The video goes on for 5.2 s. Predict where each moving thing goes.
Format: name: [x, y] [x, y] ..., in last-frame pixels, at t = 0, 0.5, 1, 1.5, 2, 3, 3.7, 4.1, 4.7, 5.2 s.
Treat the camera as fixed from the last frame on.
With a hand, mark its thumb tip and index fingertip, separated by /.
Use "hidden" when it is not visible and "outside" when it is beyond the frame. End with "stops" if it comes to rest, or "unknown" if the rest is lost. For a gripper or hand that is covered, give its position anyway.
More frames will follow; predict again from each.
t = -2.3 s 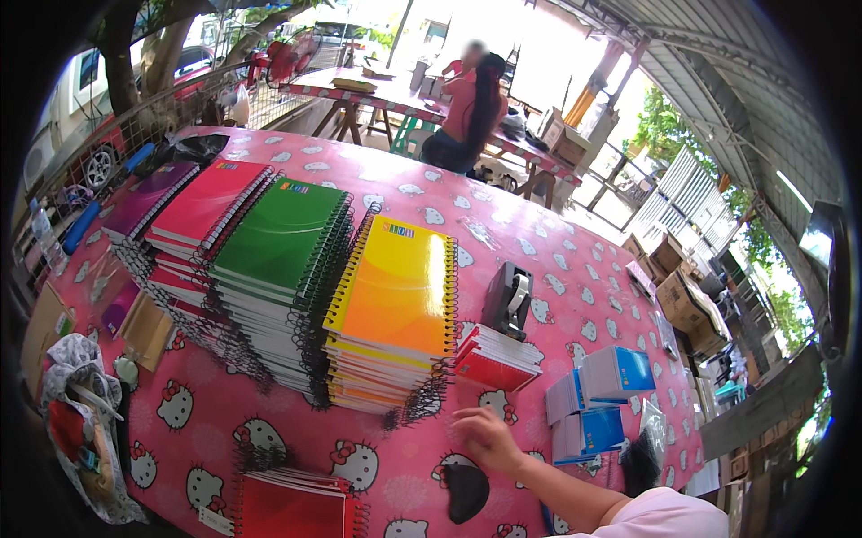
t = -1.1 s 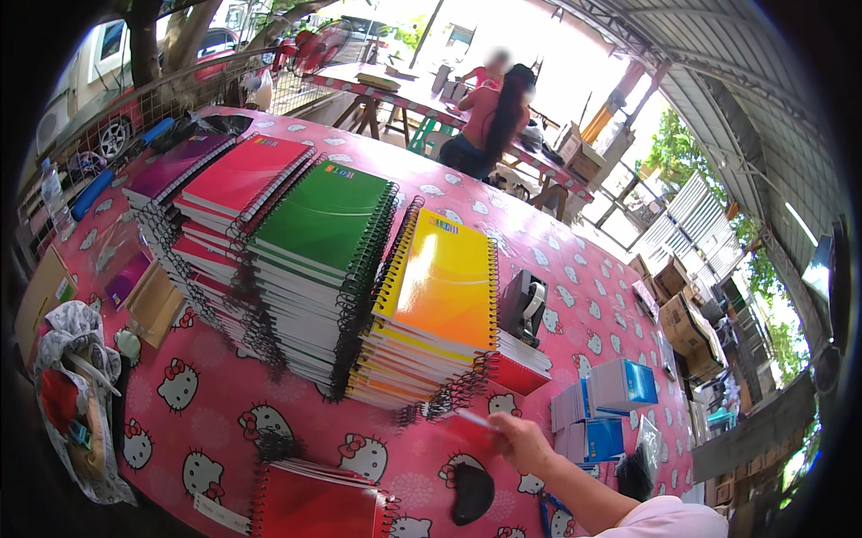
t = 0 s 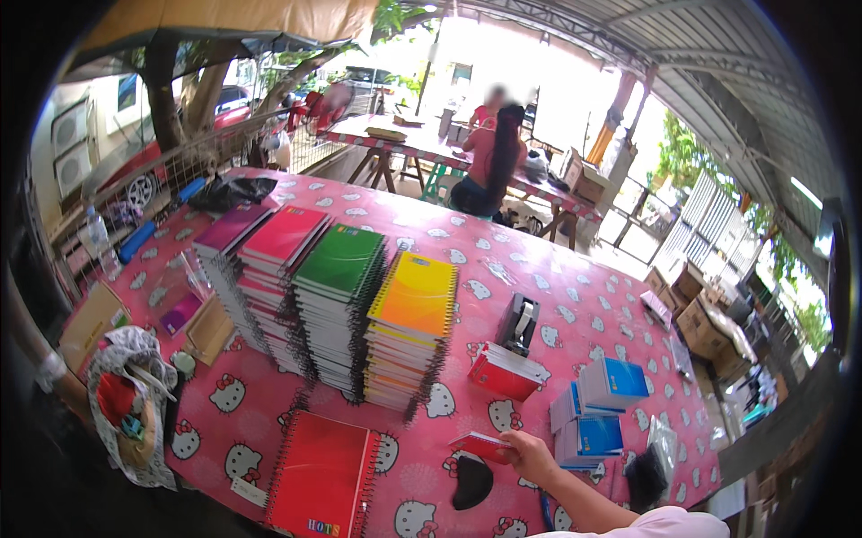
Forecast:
small red notebook: [482, 447] [466, 468] [487, 498] [442, 479] [451, 510] [449, 503] [451, 505] [454, 510] [443, 513] [439, 508]
black spiral binding coil: [613, 479] [613, 479] [613, 479] [602, 479] [620, 468] [501, 503] [504, 509] [500, 514] [499, 523] [490, 511]
left hand: [397, 486]/[385, 475] [449, 537]/[460, 516] [475, 495]/[489, 486] [433, 472]/[433, 468] [436, 517]/[455, 508] [461, 511]/[458, 501] [461, 512]/[459, 502] [466, 519]/[471, 505] [472, 524]/[476, 515] [468, 515]/[468, 507]
right hand: [499, 452]/[499, 439] [485, 478]/[483, 468] [541, 492]/[543, 488] [590, 476]/[604, 471] [627, 453]/[617, 450] [493, 512]/[490, 500] [499, 512]/[493, 507] [490, 516]/[489, 506] [486, 479]/[498, 448] [487, 505]/[484, 502]

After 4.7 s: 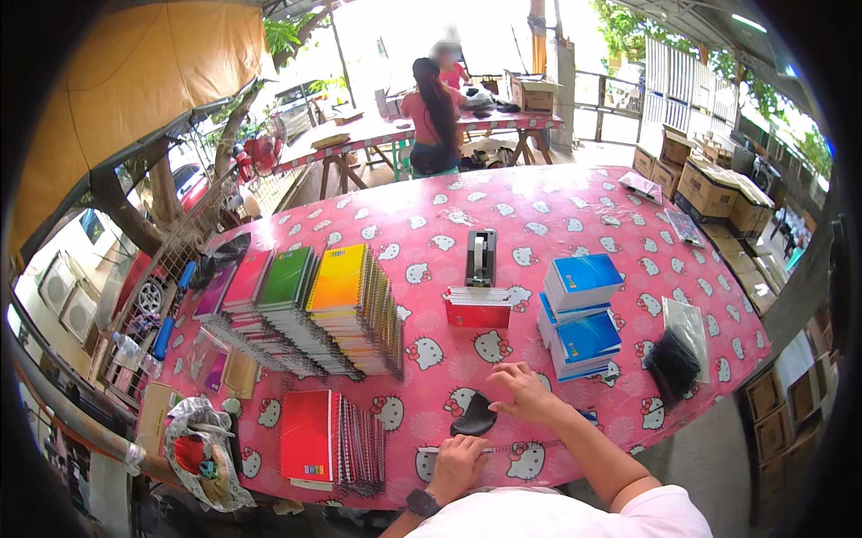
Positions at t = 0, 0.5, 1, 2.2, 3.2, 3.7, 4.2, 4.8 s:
black spiral binding coil: [512, 448] [506, 439] [506, 440] [507, 445] [497, 442] [495, 445] [500, 447] [513, 454]
right hand: [490, 409]/[491, 377] [499, 434]/[501, 432] [512, 444]/[507, 436] [499, 445]/[503, 442] [498, 450]/[490, 441] [496, 450]/[490, 441] [496, 453]/[484, 432] [473, 430]/[477, 403]

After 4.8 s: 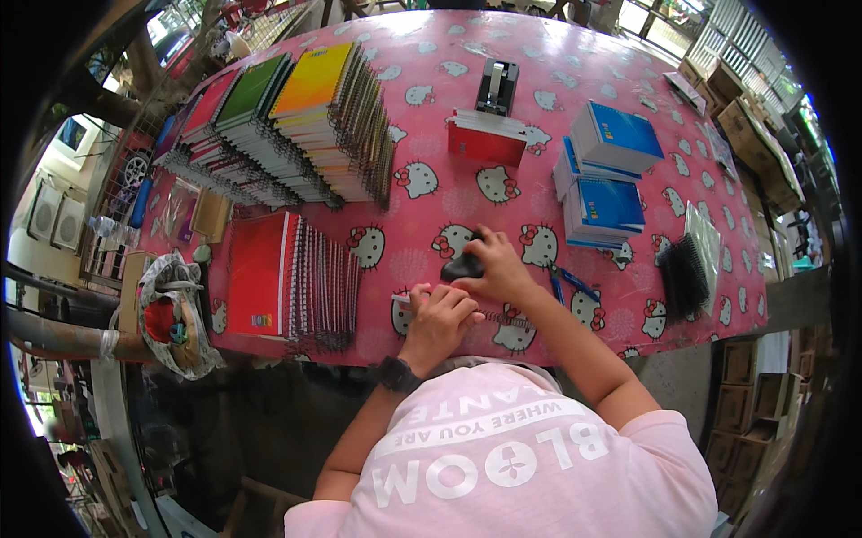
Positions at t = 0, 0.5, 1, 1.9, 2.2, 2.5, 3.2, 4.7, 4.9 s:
small red notebook: [438, 307] [446, 312] [436, 310] [455, 318] [456, 317] [465, 311] [453, 312] [260, 276] [260, 276]
black curved plastic tool: [465, 264] [499, 312] [485, 314] [469, 295] [450, 294] [463, 269] [455, 272] stops
black spiral binding coil: [506, 320] [497, 330] [479, 327] [472, 313] [464, 311] [468, 293] [450, 287] [291, 277] [291, 277]
left hand: [479, 320]/[472, 306] [461, 323]/[458, 312] [456, 323]/[456, 284] [424, 300]/[421, 281] [425, 299]/[425, 281] [428, 296]/[430, 283] [444, 298]/[441, 288] [207, 326]/[201, 296] [191, 397]/[172, 363]
right hand: [461, 280]/[470, 248] [500, 325]/[490, 307] [498, 323]/[482, 310] [476, 303]/[464, 295] [469, 298]/[456, 292] [458, 292]/[460, 258] [441, 301]/[454, 286] [270, 218]/[271, 208] [420, 155]/[419, 141]

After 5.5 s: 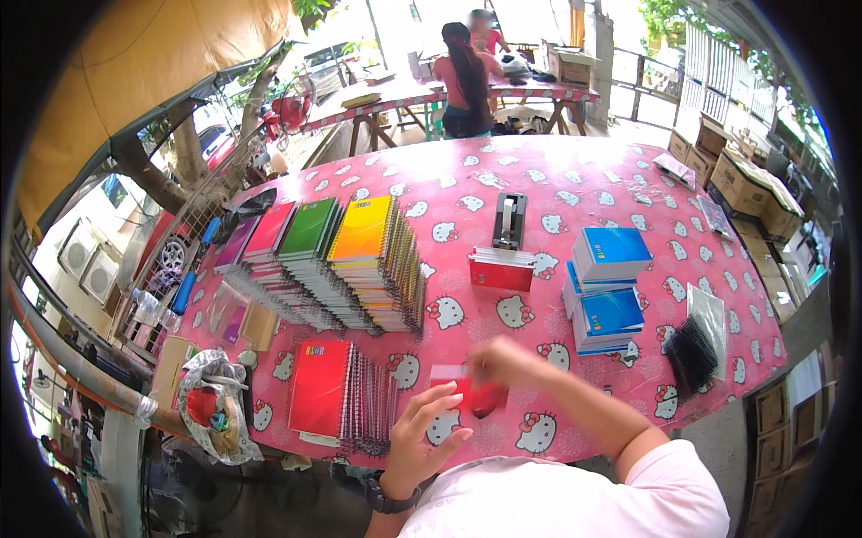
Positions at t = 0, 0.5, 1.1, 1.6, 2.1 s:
small red notebook: [465, 387] [459, 396] [469, 406] [480, 400] [485, 401]
left hand: [473, 430]/[457, 395] [460, 394]/[444, 373] [469, 407]/[466, 383] [473, 413]/[490, 397] [484, 407]/[490, 397]
right hand: [480, 375]/[480, 367] [477, 396]/[481, 387] [482, 392]/[479, 386] [670, 355]/[676, 352] [682, 349]/[690, 339]

